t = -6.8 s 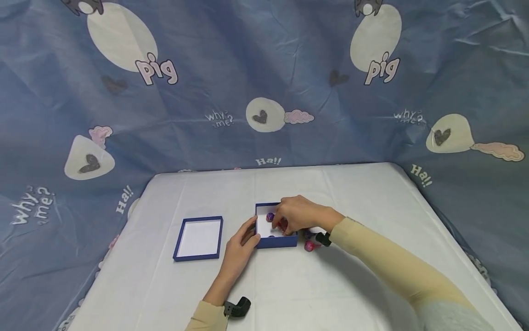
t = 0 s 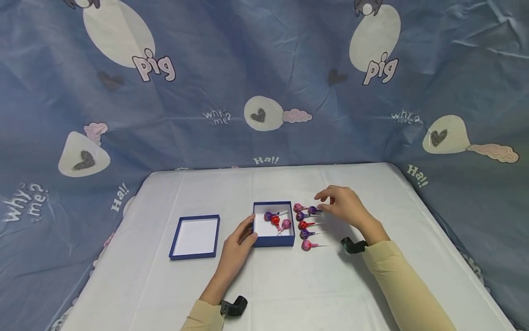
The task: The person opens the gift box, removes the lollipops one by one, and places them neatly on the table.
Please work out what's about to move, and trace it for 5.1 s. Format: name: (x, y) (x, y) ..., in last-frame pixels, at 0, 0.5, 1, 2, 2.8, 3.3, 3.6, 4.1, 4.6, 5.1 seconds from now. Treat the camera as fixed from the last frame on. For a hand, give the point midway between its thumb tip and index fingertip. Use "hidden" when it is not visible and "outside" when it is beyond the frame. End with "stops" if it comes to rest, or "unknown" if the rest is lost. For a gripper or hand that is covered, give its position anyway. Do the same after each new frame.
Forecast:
pink lollipop: (286, 223) (286, 223) (286, 223) hidden (280, 221) (281, 213) (282, 210) (289, 203) (302, 198) (311, 201)
right hand: (311, 203) (299, 206) (278, 216) (276, 224) (277, 221) (274, 215) (274, 212) (280, 204) (293, 199) (302, 202)

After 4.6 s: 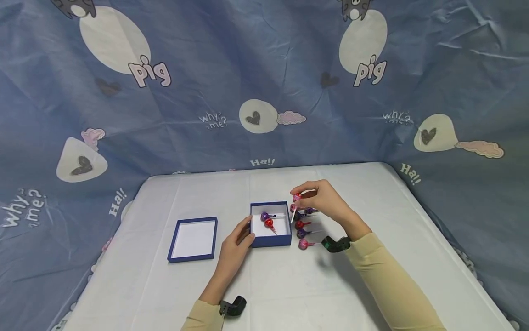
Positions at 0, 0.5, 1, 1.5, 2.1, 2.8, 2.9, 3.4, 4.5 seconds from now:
pink lollipop: (297, 198) (306, 200) (311, 208) (314, 211) (315, 214) (314, 216) stops
right hand: (288, 199) (297, 202) (303, 209) (307, 212) (309, 215) stops

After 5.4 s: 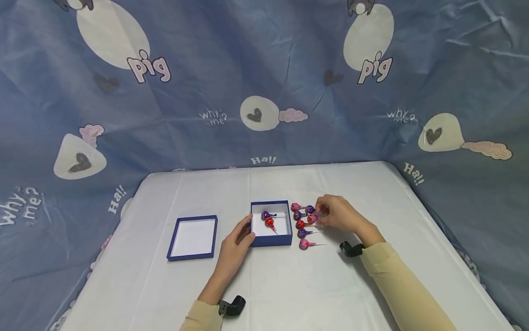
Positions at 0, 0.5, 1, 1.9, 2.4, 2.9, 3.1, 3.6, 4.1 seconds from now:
right hand: (313, 219) (293, 208) (272, 211) (262, 223) stops

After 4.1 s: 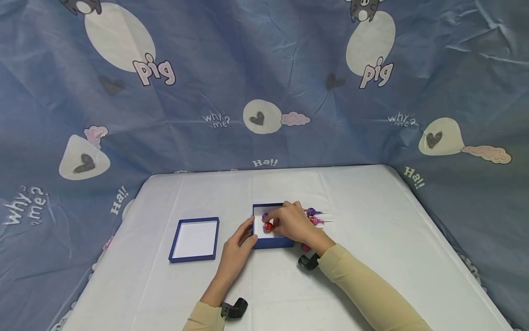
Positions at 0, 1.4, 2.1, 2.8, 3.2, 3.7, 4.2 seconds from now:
red lollipop: (269, 227) (267, 218) (274, 216) (284, 213) (293, 211) (303, 211) (311, 217)
right hand: (263, 226) (266, 216) (272, 215) (284, 213) (293, 211) (303, 211) (311, 217)

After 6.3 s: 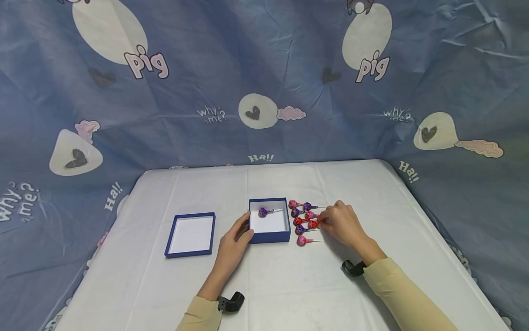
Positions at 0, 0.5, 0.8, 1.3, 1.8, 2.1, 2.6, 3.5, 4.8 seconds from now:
right hand: (313, 223) (314, 225) (314, 223) (314, 217) (309, 212) (305, 209) (291, 207) (272, 205) (257, 213)

